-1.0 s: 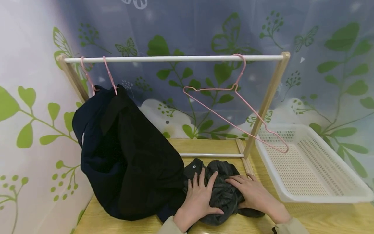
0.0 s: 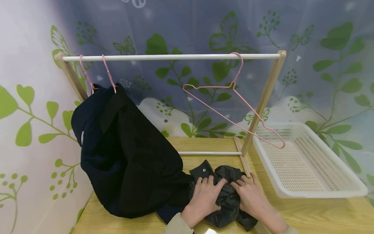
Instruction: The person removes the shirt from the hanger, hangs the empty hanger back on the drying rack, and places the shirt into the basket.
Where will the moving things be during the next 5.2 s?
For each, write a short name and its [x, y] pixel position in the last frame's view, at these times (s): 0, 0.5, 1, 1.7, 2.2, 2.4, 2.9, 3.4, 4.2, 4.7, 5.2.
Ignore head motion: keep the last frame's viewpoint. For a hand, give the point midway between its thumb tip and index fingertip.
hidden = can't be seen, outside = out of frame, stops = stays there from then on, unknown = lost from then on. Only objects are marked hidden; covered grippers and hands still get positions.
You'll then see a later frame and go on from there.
dark gray shirt: [227, 194] [232, 182] [250, 171] [295, 170] [299, 169] [298, 167] [288, 166] [282, 167] [285, 169] [291, 166] [289, 161]
left hand: [223, 190] [227, 174] [243, 161] [284, 160] [293, 165] [291, 164] [285, 163] [254, 175] [277, 160] [290, 177] [286, 175]
right hand: [232, 186] [240, 172] [253, 162] [298, 157] [303, 160] [301, 158] [285, 160] [284, 164] [288, 167] [305, 167] [283, 168]

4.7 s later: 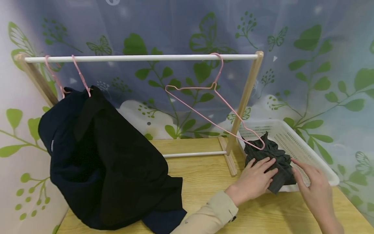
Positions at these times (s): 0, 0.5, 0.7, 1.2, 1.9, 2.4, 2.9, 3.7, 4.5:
pink wire hanger: [88, 92] [88, 92] [88, 92] [88, 92] [88, 92] [88, 92] [88, 92] [88, 92] [99, 91]
left hand: [271, 173] [268, 171] [262, 167] [261, 169] [233, 160] [202, 148] [136, 128] [77, 134] [83, 136]
right hand: [285, 162] [265, 165] [262, 166] [262, 163] [237, 165] [205, 161] [163, 154] [129, 140] [131, 125]

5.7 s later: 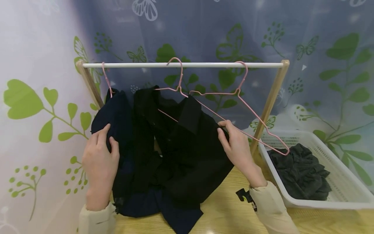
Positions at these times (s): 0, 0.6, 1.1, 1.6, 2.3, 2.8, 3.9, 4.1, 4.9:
black shirt: [180, 151] [190, 160] [202, 169] [210, 173] [209, 173] [209, 173] [207, 175] stops
pink wire hanger: [177, 101] [194, 122] [205, 140] [210, 144] [210, 148] [207, 150] [182, 156] [175, 155] [181, 157]
left hand: [115, 130] [115, 133] [150, 133] [162, 138] [158, 147] [161, 149] [169, 148] [164, 148] [170, 148]
right hand: [217, 127] [234, 145] [248, 156] [257, 159] [257, 157] [254, 156] [250, 154] [259, 150] [246, 153]

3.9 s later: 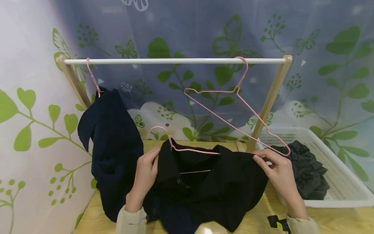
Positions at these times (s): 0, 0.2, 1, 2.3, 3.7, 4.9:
black shirt: [207, 183] [207, 182] [206, 185] [205, 184] [199, 183] [195, 185]
pink wire hanger: [178, 159] [170, 158] [178, 160] [175, 159] [173, 154] [201, 171]
left hand: [165, 150] [159, 151] [166, 151] [162, 152] [160, 148] [182, 158]
right hand: [249, 155] [258, 151] [246, 155] [252, 149] [235, 158] [232, 164]

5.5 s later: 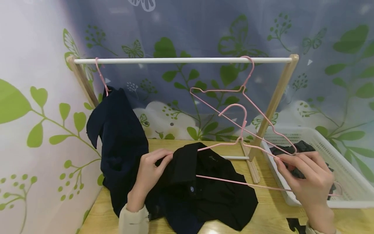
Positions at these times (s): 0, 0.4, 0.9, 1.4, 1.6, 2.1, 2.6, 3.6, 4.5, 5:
pink wire hanger: [241, 159] [263, 159] [276, 128] [251, 104] [240, 98] [225, 107] [224, 106] [221, 106] stops
left hand: [175, 154] [161, 147] [161, 147] [164, 148] [165, 148] [167, 148] [169, 149] [205, 168] [157, 172] [174, 153]
right hand: [274, 156] [303, 155] [318, 136] [279, 108] [265, 104] [246, 111] [247, 115] [208, 164] [208, 184] [212, 187]

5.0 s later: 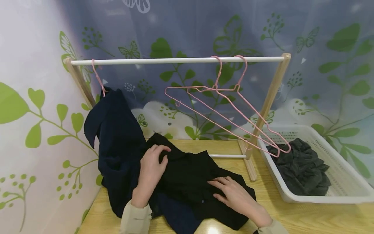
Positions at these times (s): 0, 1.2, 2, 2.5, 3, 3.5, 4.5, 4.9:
black shirt: [199, 182] [207, 185] [208, 183] [210, 183] [211, 183] [222, 184] [285, 185] [304, 179]
left hand: [171, 152] [193, 176] [204, 184] [202, 179] [201, 175] [211, 171] [269, 173] [291, 169]
right hand: [209, 185] [220, 195] [212, 180] [216, 182] [214, 179] [230, 176] [300, 170] [325, 162]

